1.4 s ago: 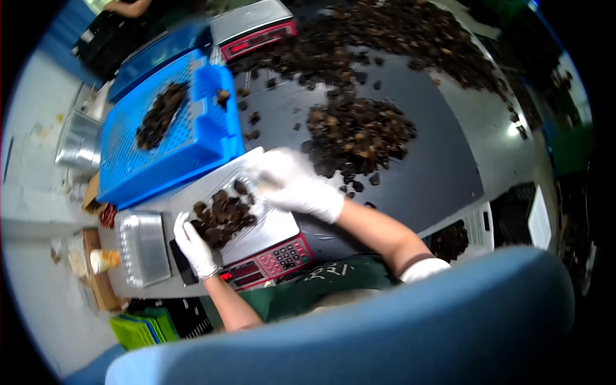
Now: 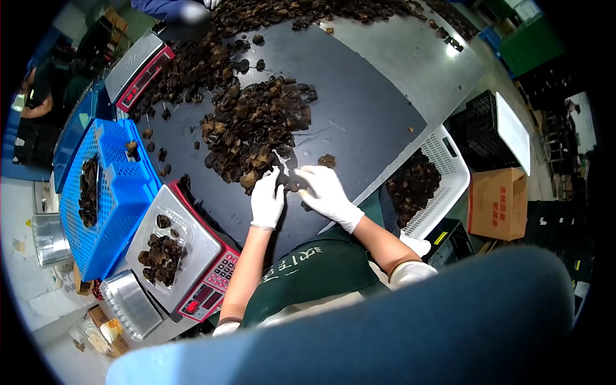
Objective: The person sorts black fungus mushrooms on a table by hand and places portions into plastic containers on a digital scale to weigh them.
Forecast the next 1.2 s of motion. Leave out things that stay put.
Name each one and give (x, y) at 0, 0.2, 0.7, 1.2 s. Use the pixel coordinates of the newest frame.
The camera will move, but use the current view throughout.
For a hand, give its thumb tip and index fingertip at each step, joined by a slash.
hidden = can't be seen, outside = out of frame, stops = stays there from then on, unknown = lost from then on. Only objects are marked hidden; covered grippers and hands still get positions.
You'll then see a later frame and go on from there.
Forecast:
dark black fungus piece: (297, 180) (292, 183) (411, 147) hidden
small bunch of black fungus: (283, 180) (275, 186) (311, 175) (265, 193)
left hand: (281, 186)/(277, 171) (269, 189)/(266, 181) (336, 201)/(342, 189) (259, 198)/(253, 195)
right hand: (303, 189)/(299, 174) (293, 190)/(287, 175) (412, 150)/(413, 126) (305, 187)/(302, 167)

